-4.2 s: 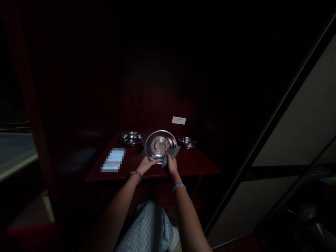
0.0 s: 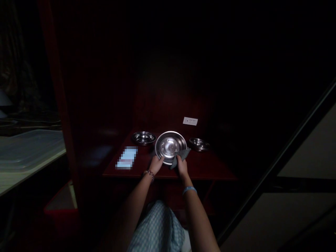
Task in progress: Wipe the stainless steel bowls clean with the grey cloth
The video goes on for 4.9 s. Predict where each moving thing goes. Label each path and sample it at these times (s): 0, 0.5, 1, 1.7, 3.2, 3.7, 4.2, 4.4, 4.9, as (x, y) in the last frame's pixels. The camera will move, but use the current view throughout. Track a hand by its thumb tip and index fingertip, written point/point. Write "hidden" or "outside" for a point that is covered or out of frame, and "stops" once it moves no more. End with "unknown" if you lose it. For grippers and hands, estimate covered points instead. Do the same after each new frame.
left hand: (164, 155)/(167, 156) (164, 155)/(167, 153) (163, 155)/(166, 154) (163, 155)/(166, 155) (162, 154)/(165, 151) (166, 151)/(164, 146) (169, 156)/(169, 152) (162, 150)/(161, 146) (172, 158)/(161, 146)

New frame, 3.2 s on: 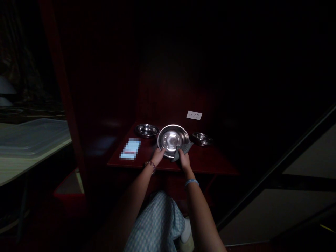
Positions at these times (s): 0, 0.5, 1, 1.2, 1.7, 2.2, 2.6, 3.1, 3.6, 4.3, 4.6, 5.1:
large stainless steel bowl: (173, 141) (175, 141) (176, 139) (175, 140) (176, 140) (177, 140) (177, 139) (177, 139) (187, 138) (177, 139) (175, 140) (173, 141)
grey cloth: (183, 150) (185, 149) (184, 150) (183, 150) (186, 149) (185, 149) (184, 150) (184, 150) (190, 151) (184, 150) stops
left hand: (165, 147)/(168, 145) (169, 145)/(167, 139) (171, 149)/(171, 146) (165, 143)/(164, 139) (174, 152)/(164, 140) (177, 153)/(168, 143) (175, 152)/(171, 151) (169, 148)/(170, 146) (162, 140)/(157, 136) (171, 150)/(171, 149) (164, 141)/(164, 137) (164, 147)/(165, 144)

